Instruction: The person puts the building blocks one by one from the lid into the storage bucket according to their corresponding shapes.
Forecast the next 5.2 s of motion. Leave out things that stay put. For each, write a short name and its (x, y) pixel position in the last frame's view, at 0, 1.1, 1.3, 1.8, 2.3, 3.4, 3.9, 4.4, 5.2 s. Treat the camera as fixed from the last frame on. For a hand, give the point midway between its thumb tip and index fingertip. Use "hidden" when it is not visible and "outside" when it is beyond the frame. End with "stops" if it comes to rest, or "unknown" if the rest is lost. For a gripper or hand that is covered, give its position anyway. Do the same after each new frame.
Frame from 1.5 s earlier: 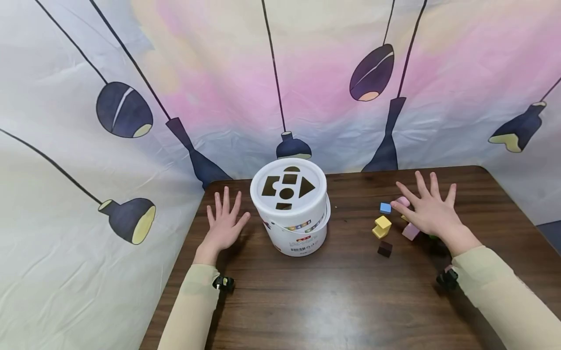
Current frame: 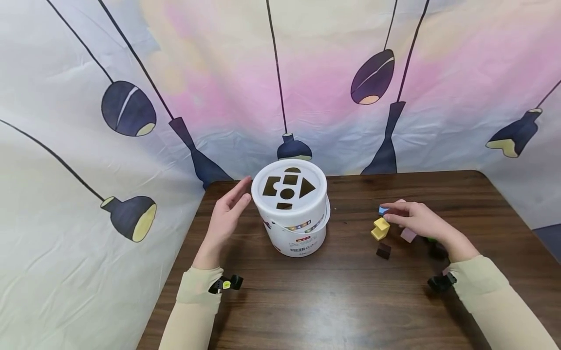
yellow arch block: (380, 228) (380, 230) (380, 230) (380, 232) (381, 229) (372, 226) (374, 225) (369, 199) (354, 173)
right hand: (378, 213) (373, 226) (374, 227) (375, 231) (371, 231) (367, 228) (370, 223) (367, 198) (353, 170)

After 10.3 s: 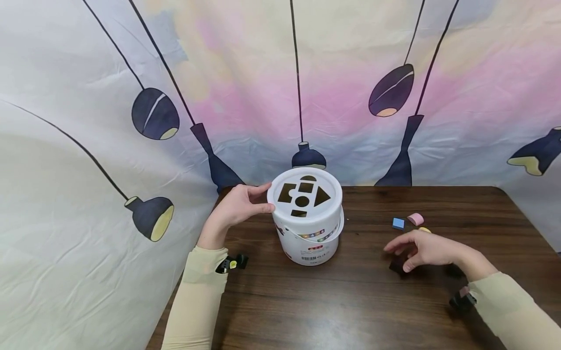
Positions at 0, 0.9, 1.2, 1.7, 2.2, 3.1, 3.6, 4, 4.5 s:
dark brown triangular block: (397, 264) (396, 264) (393, 262) (385, 248) (383, 232) (364, 189) (341, 184) (334, 187) (325, 193)
right hand: (387, 261) (388, 268) (386, 264) (378, 247) (374, 233) (361, 182) (337, 172) (323, 176) (316, 181)

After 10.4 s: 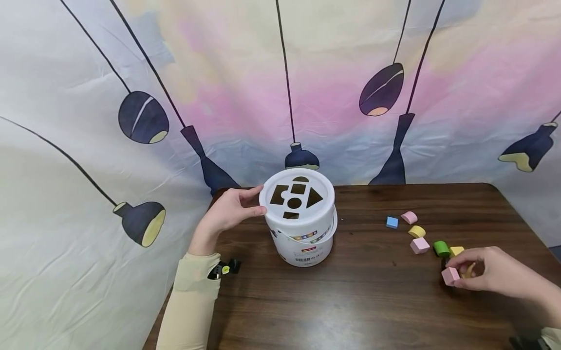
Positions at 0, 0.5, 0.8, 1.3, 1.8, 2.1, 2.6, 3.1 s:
pink rectangular block: (451, 276) (418, 243) (394, 225) (366, 209) (349, 203) (333, 199) (304, 200) (290, 206)
right hand: (447, 278) (414, 242) (390, 225) (363, 207) (345, 201) (329, 196) (300, 198) (284, 205)

